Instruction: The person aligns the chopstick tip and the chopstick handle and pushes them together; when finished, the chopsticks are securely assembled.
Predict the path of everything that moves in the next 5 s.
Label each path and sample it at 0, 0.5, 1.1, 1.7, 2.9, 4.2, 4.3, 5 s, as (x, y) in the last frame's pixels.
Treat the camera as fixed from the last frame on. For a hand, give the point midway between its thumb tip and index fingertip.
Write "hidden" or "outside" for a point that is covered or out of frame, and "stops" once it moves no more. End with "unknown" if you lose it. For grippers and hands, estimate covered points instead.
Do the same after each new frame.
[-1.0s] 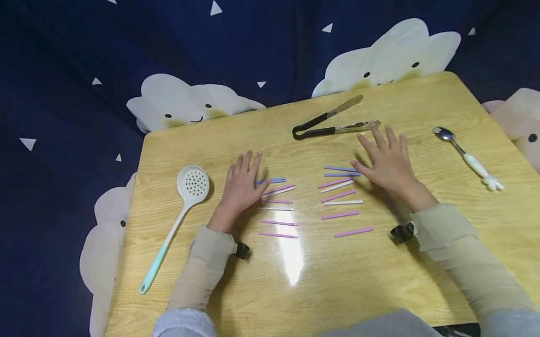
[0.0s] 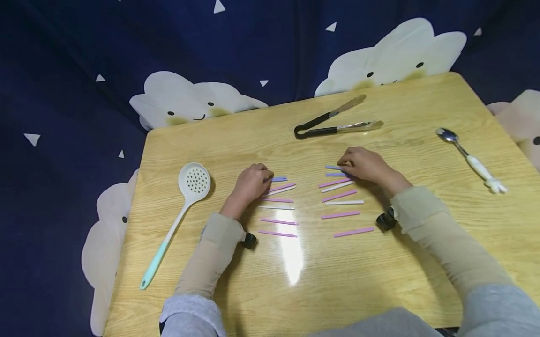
blue chopstick tip: (275, 178) (275, 179) (273, 175) (276, 169) (292, 175) stops
blue chopstick handle: (337, 168) (338, 168) (339, 164) (341, 160) (330, 170) (329, 172) stops
left hand: (274, 178) (272, 180) (271, 178) (277, 171) (292, 177) (295, 180) (295, 180) (295, 172)
right hand: (343, 168) (343, 170) (346, 165) (344, 160) (332, 171) stops

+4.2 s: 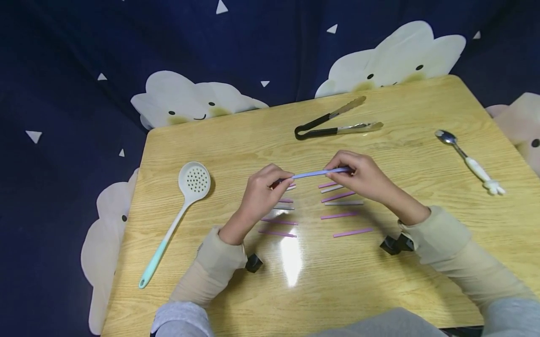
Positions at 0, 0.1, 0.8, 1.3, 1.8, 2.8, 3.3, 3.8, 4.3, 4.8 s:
blue chopstick tip: (295, 177) (297, 177) (295, 176) (354, 149) (385, 158) (383, 161) stops
blue chopstick handle: (329, 171) (330, 171) (327, 174) (378, 167) (402, 179) hidden hidden hidden hidden hidden
blue chopstick handle: (341, 176) (341, 176) (341, 176) (341, 176) (341, 176) (341, 176) (336, 176) (335, 164) (334, 163) (330, 166)
left hand: (296, 179) (296, 179) (295, 171) (280, 169) (268, 171) (274, 178) (276, 181) (274, 176) (277, 173) (281, 173)
right hand: (329, 175) (329, 175) (331, 173) (384, 170) (409, 186) (355, 172) (341, 176) (340, 166) (335, 163) (332, 166)

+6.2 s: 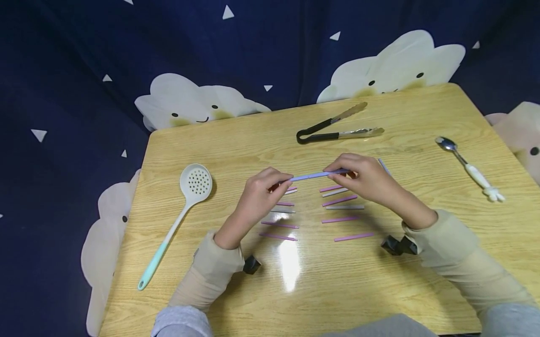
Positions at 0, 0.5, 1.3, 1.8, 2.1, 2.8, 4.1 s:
blue chopstick tip: (296, 179) (298, 180) (298, 174) (331, 138) (381, 136) (394, 165) (390, 169)
blue chopstick handle: (329, 173) (328, 174) (324, 171) (362, 158) (401, 168) (410, 189) hidden
left hand: (295, 181) (296, 183) (293, 174) (275, 158) (273, 161) (268, 170) (281, 190)
right hand: (330, 175) (330, 177) (329, 172) (370, 163) (402, 168) (412, 192) (354, 179)

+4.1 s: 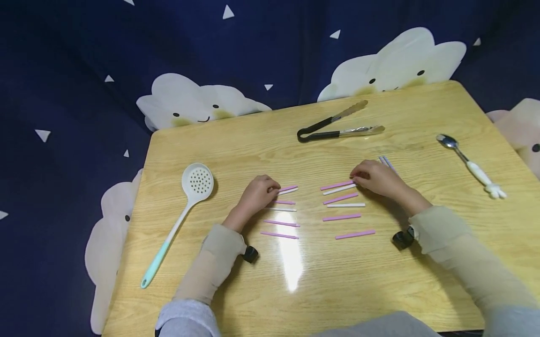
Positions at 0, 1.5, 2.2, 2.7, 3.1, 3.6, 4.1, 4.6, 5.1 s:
pink chopstick tip: (284, 189) (284, 190) (279, 177) (281, 174) (290, 177) (294, 177) stops
pink chopstick handle: (337, 185) (335, 188) (339, 169) (338, 168) (334, 170) (330, 172) stops
left hand: (281, 189) (281, 192) (278, 180) (280, 175) (289, 177) (293, 179) (293, 181) stops
right hand: (354, 177) (339, 187) (342, 170) (340, 168) (335, 173) (332, 174) (331, 177) stops

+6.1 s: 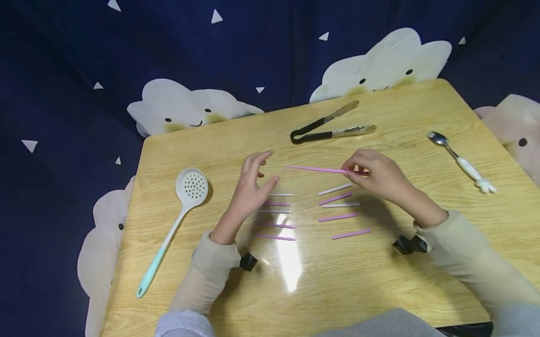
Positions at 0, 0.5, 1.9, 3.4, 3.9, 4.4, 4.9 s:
pink chopstick tip: (302, 168) (395, 148) (388, 165) stops
pink chopstick handle: (339, 171) (415, 171) hidden (404, 188) stops
white chopstick tip: (280, 195) (280, 195) (282, 194) (274, 179) (274, 174) (275, 175) (281, 182)
white chopstick handle: (335, 189) (335, 189) (335, 189) (331, 175) (332, 168) (330, 169) (325, 173)
left hand: (278, 166) (269, 170) (278, 188) (270, 183) (271, 175) (275, 175) (282, 180)
right hand: (348, 172) (416, 175) (360, 181) (335, 176) (335, 168) (335, 168) (331, 172)

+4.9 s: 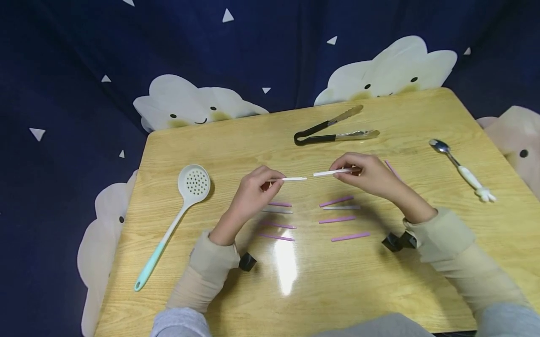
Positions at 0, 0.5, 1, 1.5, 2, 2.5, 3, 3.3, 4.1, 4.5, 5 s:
white chopstick tip: (289, 179) (293, 177) (294, 178) (295, 180) (292, 177) (293, 172) (297, 168) (338, 141) (398, 161) (397, 166) (392, 159)
white chopstick handle: (333, 172) (331, 174) (329, 174) (328, 176) (326, 171) (327, 168) (332, 169) (371, 156) (414, 181) (412, 186) hidden
left hand: (285, 180) (289, 179) (291, 181) (294, 183) (291, 181) (293, 175) (297, 165) (286, 162) (269, 175) (269, 177) (277, 197)
right hand: (335, 174) (332, 175) (331, 176) (331, 177) (327, 173) (329, 171) (343, 170) (379, 163) (419, 188) (417, 188) (379, 181)

